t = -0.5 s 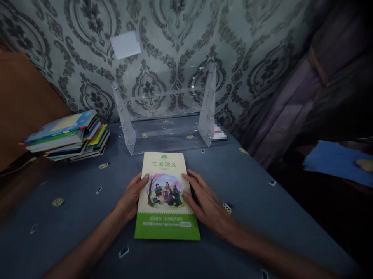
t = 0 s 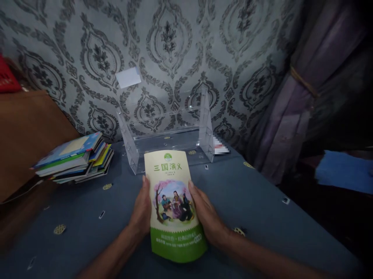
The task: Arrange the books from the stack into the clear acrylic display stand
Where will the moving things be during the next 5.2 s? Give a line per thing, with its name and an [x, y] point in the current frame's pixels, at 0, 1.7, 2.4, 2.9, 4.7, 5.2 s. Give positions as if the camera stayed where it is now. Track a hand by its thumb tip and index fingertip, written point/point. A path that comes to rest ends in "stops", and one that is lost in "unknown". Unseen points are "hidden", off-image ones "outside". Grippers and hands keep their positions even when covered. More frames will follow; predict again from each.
cream and green illustrated book: [173, 201] [169, 213] [174, 207] [172, 205] [172, 188] [176, 189]
left hand: [148, 174]/[166, 174] [156, 188]/[172, 193] [156, 183]/[168, 181] [146, 178]/[171, 177] [172, 199]/[166, 187] [174, 199]/[172, 180]
right hand: [188, 180]/[180, 182] [197, 217]/[179, 213] [191, 197]/[175, 195] [190, 186]/[178, 186] [187, 188]/[181, 173] [187, 186]/[180, 175]

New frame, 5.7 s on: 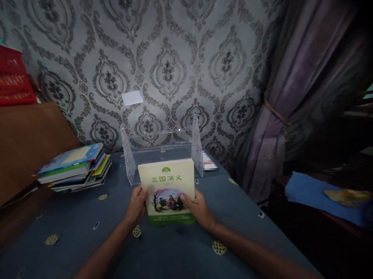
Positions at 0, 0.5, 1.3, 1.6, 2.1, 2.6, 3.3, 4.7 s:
cream and green illustrated book: [168, 198] [172, 203] [173, 203] [175, 197] [169, 192] [164, 216] [172, 214] [170, 218]
left hand: [148, 187]/[155, 186] [143, 175]/[154, 176] [156, 214]/[162, 201] [154, 211]/[160, 197] [156, 198]/[156, 178] [154, 202]/[159, 191] [162, 198]/[169, 192] [162, 212]/[167, 202]
right hand: [179, 193]/[174, 185] [188, 171]/[178, 176] [189, 203]/[182, 188] [187, 198]/[182, 191] [182, 191]/[175, 186] [188, 196]/[187, 193] [171, 273]/[158, 242] [166, 257]/[162, 264]

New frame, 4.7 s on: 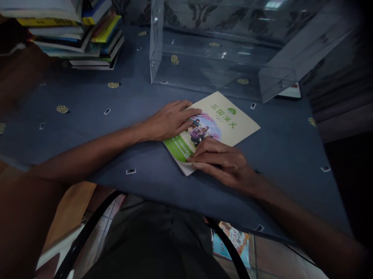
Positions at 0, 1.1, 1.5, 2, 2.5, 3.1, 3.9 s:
cream and green illustrated book: [207, 129] [196, 136] [197, 136] [199, 137] [198, 137] [204, 148] [218, 153]
left hand: [193, 121]/[203, 113] [201, 100]/[196, 101] [204, 99]/[197, 101] [204, 98]/[196, 100] [203, 99]/[195, 100] [187, 116]/[185, 117] [209, 109]/[189, 118]
right hand: [193, 163]/[185, 166] [218, 185]/[218, 164] [227, 185]/[221, 172] [245, 183]/[224, 178] [230, 188]/[220, 175] [267, 156]/[243, 146] [224, 138]/[223, 122]

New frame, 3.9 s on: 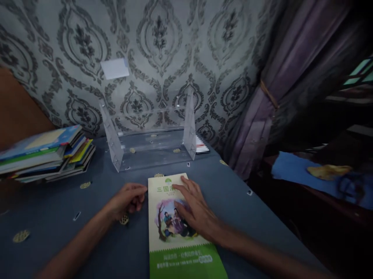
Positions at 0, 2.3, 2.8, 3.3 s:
cream and green illustrated book: [177, 219] [164, 186] stops
right hand: [176, 203]/[172, 188] [181, 179]/[170, 170] [180, 185]/[169, 169] [181, 188]/[169, 170]

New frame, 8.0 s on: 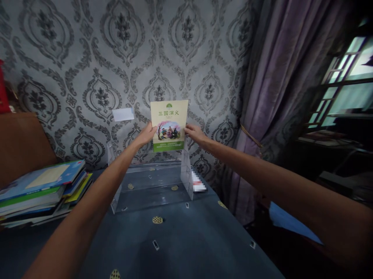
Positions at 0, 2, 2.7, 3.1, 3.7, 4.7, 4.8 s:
cream and green illustrated book: [169, 127] [169, 148] stops
thin glossy blue book: [40, 177] [37, 182] [35, 187] [34, 217] outside [157, 263] [157, 260]
left hand: [157, 127]/[158, 123] [73, 185]/[63, 175] [59, 188]/[53, 186] [53, 235]/[54, 227] outside [135, 227]/[137, 227] [134, 225]/[137, 225]
right hand: [182, 130]/[181, 131] [159, 238]/[152, 238] [159, 241]/[153, 242] [159, 242]/[154, 244] [164, 234]/[157, 234] outside outside

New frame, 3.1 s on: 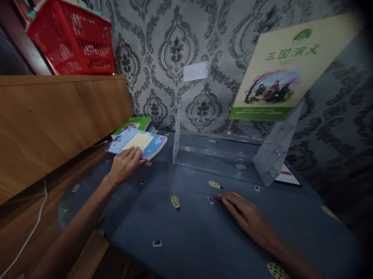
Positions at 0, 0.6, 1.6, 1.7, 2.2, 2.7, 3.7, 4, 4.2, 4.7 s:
thin glossy blue book: [138, 143] [192, 211] [220, 213] [219, 212] [220, 222] [220, 220] [225, 217] stops
left hand: [145, 158]/[143, 155] [222, 261]/[215, 240] [195, 180]/[195, 182] [194, 179]/[196, 180] [194, 168]/[196, 175] [195, 182]/[197, 180] [217, 207]/[221, 206] [216, 206]/[221, 206] [215, 206]/[219, 204] [229, 263]/[231, 232]
right hand: [223, 201]/[214, 200] [230, 198]/[219, 195] [191, 245]/[180, 238] [186, 240]/[174, 231] [191, 191]/[182, 186] [221, 194]/[210, 187] [285, 270]/[261, 248] [273, 217]/[256, 207] [268, 212]/[254, 204] [270, 217]/[251, 206]

